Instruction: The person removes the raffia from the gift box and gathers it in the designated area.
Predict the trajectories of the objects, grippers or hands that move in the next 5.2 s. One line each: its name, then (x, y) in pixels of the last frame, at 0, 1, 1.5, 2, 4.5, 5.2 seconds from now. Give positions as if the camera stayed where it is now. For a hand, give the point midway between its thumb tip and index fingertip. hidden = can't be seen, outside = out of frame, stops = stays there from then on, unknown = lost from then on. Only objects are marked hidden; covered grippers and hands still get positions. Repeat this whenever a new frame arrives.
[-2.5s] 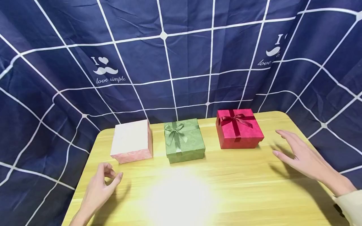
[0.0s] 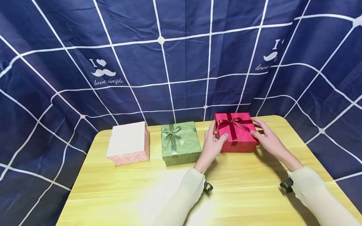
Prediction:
red gift box lid with bow: (236, 129) (237, 128) (237, 130) (238, 130) (243, 138) (251, 134)
left hand: (227, 127) (227, 123) (227, 126) (227, 125) (228, 142) (227, 142)

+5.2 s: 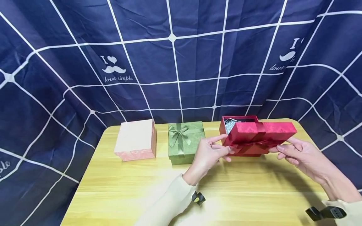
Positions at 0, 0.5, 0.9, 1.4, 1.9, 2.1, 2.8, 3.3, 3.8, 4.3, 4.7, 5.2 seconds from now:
red gift box lid with bow: (261, 135) (264, 148) (259, 154) (252, 157) (250, 162) (251, 165) (253, 172) (252, 175) stops
left hand: (236, 142) (235, 141) (239, 148) (237, 157) (236, 162) (238, 165) (239, 172) (239, 174) (238, 174) (239, 173) (239, 171) (234, 162)
right hand: (284, 145) (293, 146) (288, 147) (282, 156) (279, 161) (279, 164) (277, 168) (276, 170) (275, 170) (275, 171) (275, 168) (276, 161)

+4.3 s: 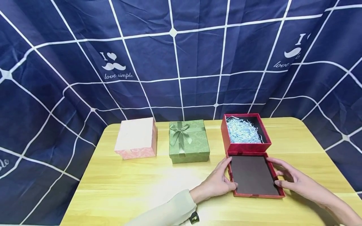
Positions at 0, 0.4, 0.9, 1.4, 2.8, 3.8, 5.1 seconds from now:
light blue raffia bundle: (243, 131) (243, 131) (243, 131) (243, 131) (240, 129) (237, 129) (237, 128)
left hand: (241, 172) (241, 170) (236, 161) (235, 150) (243, 132) (243, 129) (243, 129)
right hand: (278, 170) (278, 168) (279, 160) (281, 151) (251, 121) (238, 130) (238, 130)

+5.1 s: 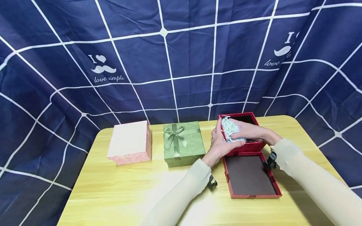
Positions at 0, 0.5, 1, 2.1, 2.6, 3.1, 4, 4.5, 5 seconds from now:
light blue raffia bundle: (232, 130) (234, 128) (240, 124) (267, 110) (283, 108) (282, 116) (274, 120) stops
right hand: (233, 130) (238, 128) (245, 120) (275, 103) (292, 100) (289, 110) (283, 114) unknown

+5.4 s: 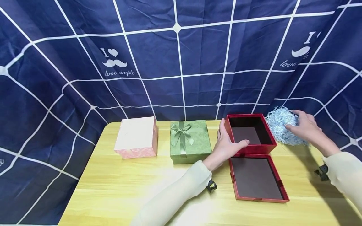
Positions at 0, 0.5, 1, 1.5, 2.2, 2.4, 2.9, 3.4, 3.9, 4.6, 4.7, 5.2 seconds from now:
left hand: (242, 128) (243, 126) (238, 126) (221, 126) (192, 130) (187, 130) (179, 134) (178, 134) (178, 134) (178, 132) (178, 132) (178, 129)
right hand: (299, 118) (301, 119) (287, 121) (268, 128) (242, 135) (234, 136) (219, 136) (214, 136) (211, 135) (211, 133) (211, 133) (212, 130)

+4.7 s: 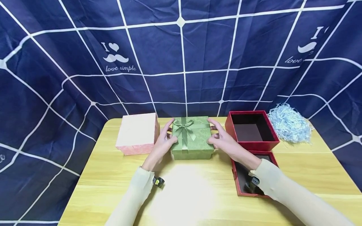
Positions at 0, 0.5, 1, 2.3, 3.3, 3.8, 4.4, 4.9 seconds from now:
green gift box lid with bow: (192, 134) (192, 131) (192, 127) (191, 127) (193, 133) (194, 153) (196, 170) (196, 176)
left hand: (180, 129) (180, 126) (177, 118) (174, 129) (170, 135) (172, 147) (176, 168) (179, 178)
right hand: (213, 130) (214, 127) (215, 123) (220, 128) (225, 135) (227, 144) (225, 165) (222, 173)

